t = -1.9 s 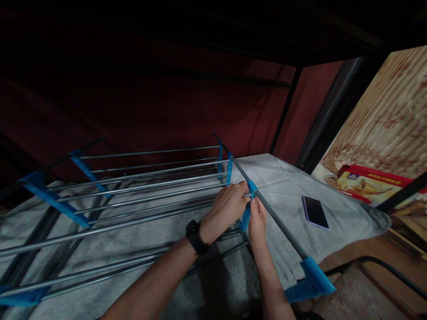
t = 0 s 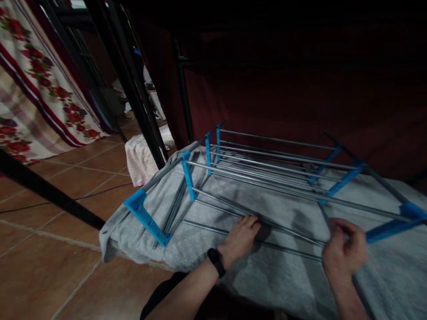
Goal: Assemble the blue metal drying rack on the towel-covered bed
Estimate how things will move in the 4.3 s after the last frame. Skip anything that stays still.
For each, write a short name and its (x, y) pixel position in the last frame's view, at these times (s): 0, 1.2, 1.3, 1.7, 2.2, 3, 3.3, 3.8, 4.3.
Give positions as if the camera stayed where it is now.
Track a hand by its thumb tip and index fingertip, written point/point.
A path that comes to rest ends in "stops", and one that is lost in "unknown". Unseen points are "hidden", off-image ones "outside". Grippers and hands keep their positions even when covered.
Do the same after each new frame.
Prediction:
blue and metal drying rack: (267, 182) (267, 182) (267, 182) (267, 182) (267, 198) stops
silver metal rod: (248, 237) (247, 235) (247, 234) (250, 235) (258, 252) (256, 258) (255, 256) (258, 258) (258, 266)
left hand: (256, 234)/(263, 230) (248, 238)/(258, 237) (251, 237)/(259, 233) (199, 254)/(204, 245) (165, 248)/(165, 240) (169, 249)/(171, 241) (170, 249)/(171, 241) (171, 251)/(173, 244) (171, 252)/(174, 244)
right hand: (321, 229)/(316, 218) (271, 245)/(263, 238) (273, 245)/(264, 239) (276, 251)/(270, 246) (273, 262)/(267, 257) (274, 266)/(267, 262) (274, 265)/(267, 261) (275, 265)/(267, 260) (278, 279)/(268, 270)

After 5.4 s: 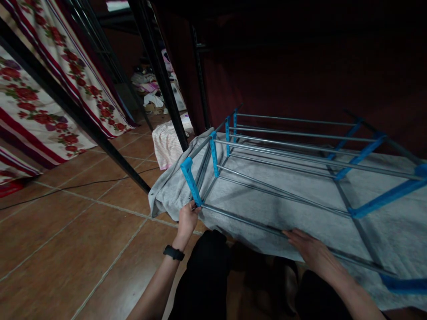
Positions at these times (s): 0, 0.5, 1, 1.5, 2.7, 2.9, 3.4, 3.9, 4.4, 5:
left hand: (199, 208)/(202, 204) (199, 208)/(202, 204) (199, 209)/(201, 204) (199, 210)/(202, 207) (284, 234)/(304, 229) (293, 237)/(309, 234) (315, 250)/(328, 251) (317, 251)/(330, 255) (314, 250)/(330, 254) (311, 249)/(329, 254)
right hand: (291, 243)/(281, 233) (292, 242)/(281, 233) (291, 243)/(282, 234) (290, 240)/(280, 232) (338, 262)/(328, 246) (417, 301)/(418, 284) (396, 289)/(382, 275) (385, 283)/(377, 271) stops

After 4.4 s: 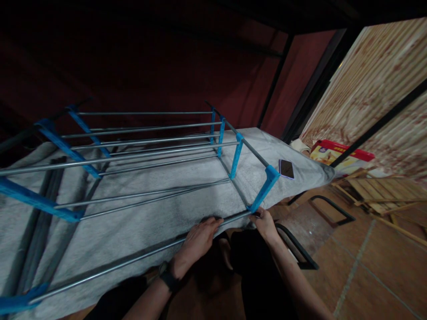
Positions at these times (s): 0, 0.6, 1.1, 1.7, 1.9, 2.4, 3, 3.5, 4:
silver metal rod: (185, 239) (186, 239) (186, 239) (183, 239) (184, 240) (183, 241) (184, 240) (184, 239) (175, 243)

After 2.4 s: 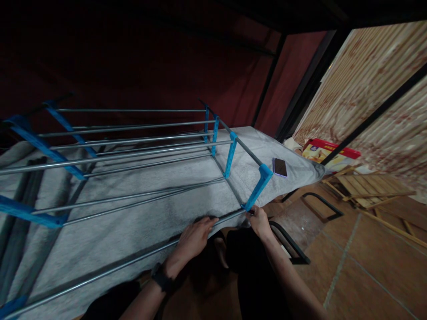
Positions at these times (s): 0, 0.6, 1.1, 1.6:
silver metal rod: (177, 243) (177, 242) (178, 242) (169, 245)

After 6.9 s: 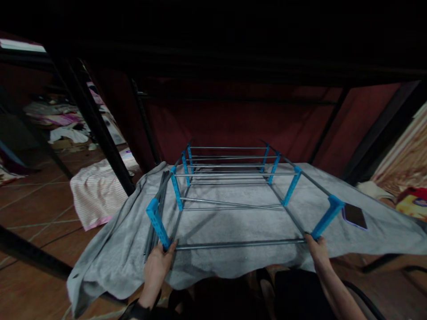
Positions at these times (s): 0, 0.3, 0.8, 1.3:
left hand: (174, 241)/(169, 245) (175, 242)/(171, 248) (174, 245)/(173, 245) (169, 256)/(172, 249)

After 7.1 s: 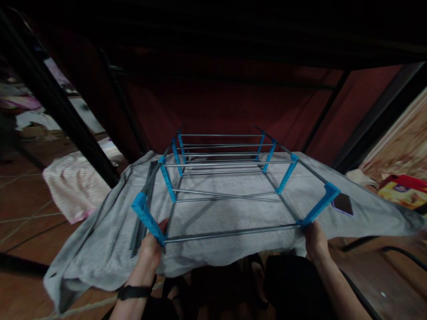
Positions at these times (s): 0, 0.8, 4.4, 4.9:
silver metal rod: (227, 196) (227, 196) (221, 187) (221, 187)
left hand: (165, 224)/(167, 221) (164, 226)/(152, 217) (278, 187)/(278, 188) (278, 188)/(279, 187)
right hand: (313, 222)/(307, 222) (253, 201)/(254, 198) unknown

